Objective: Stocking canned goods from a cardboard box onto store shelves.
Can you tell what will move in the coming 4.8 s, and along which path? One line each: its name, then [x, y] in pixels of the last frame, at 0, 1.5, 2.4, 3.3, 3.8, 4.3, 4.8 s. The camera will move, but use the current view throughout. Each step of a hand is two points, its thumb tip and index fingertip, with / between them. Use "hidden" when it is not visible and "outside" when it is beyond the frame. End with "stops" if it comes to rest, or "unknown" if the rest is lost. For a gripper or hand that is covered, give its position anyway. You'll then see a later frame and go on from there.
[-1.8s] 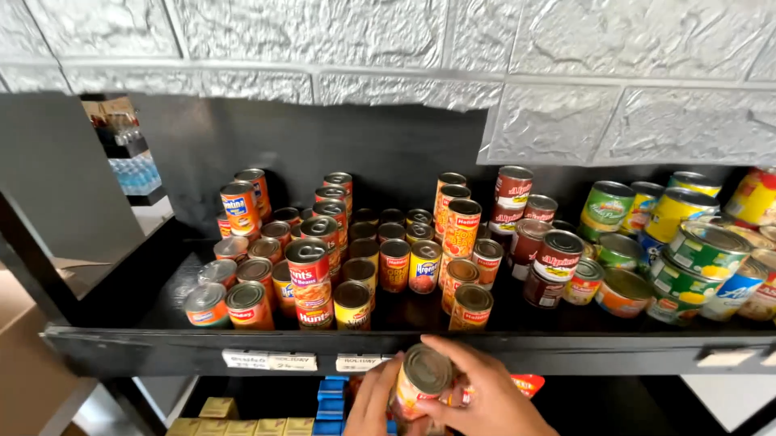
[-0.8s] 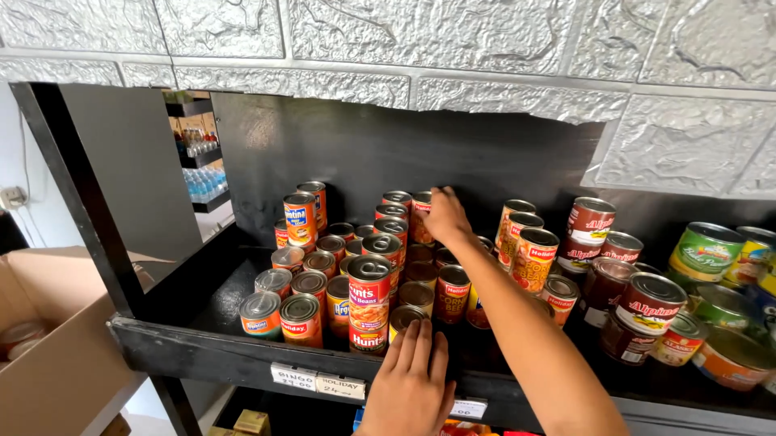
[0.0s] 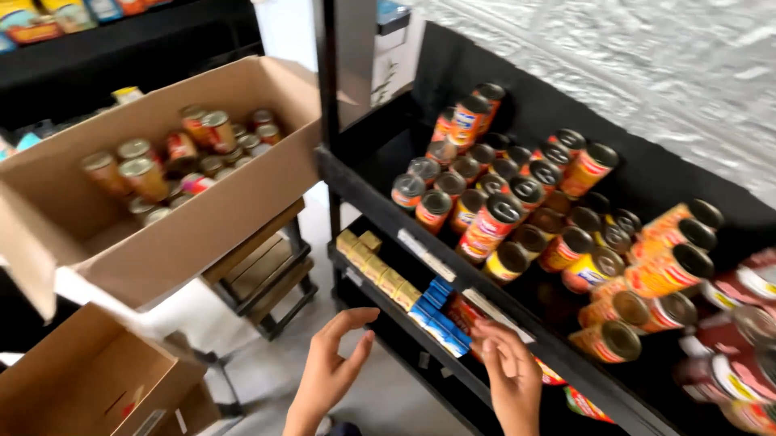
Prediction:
red and purple Bingo can: [196, 187] hidden hidden [194, 185] [66, 168] outside outside
left hand: [371, 332]/[374, 311] [138, 339]/[112, 324] [178, 352]/[163, 330] [74, 239]/[55, 223] [71, 222]/[30, 206] [77, 242]/[43, 225] outside
right hand: [486, 342]/[483, 327] [191, 303]/[180, 295] [210, 321]/[200, 312] [193, 198]/[183, 173] [109, 192]/[77, 160] [59, 249]/[23, 212] outside

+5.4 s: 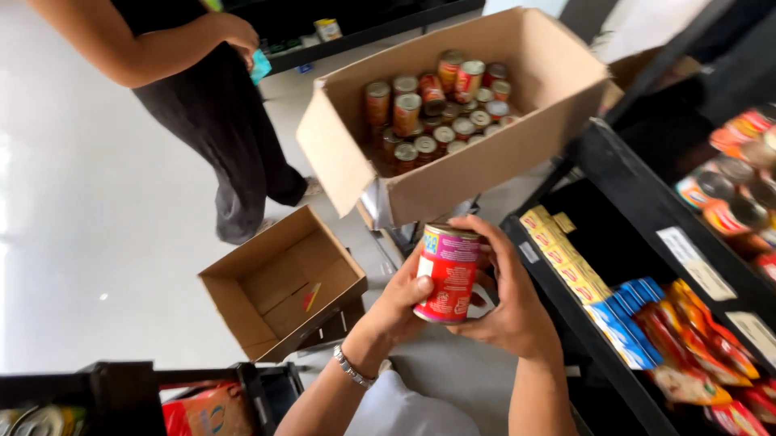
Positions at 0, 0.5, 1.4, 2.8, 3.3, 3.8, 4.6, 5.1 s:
red and purple Bingo can: [446, 274] outside outside [660, 323] [769, 409] outside outside outside
left hand: [427, 276]/[461, 236] outside/[643, 424] outside [624, 345]/[659, 253] [709, 408]/[760, 331] [738, 369]/[746, 360] outside outside
right hand: [444, 328]/[472, 216] outside/[681, 396] outside [685, 336]/[702, 316] [751, 408]/outside outside outside outside

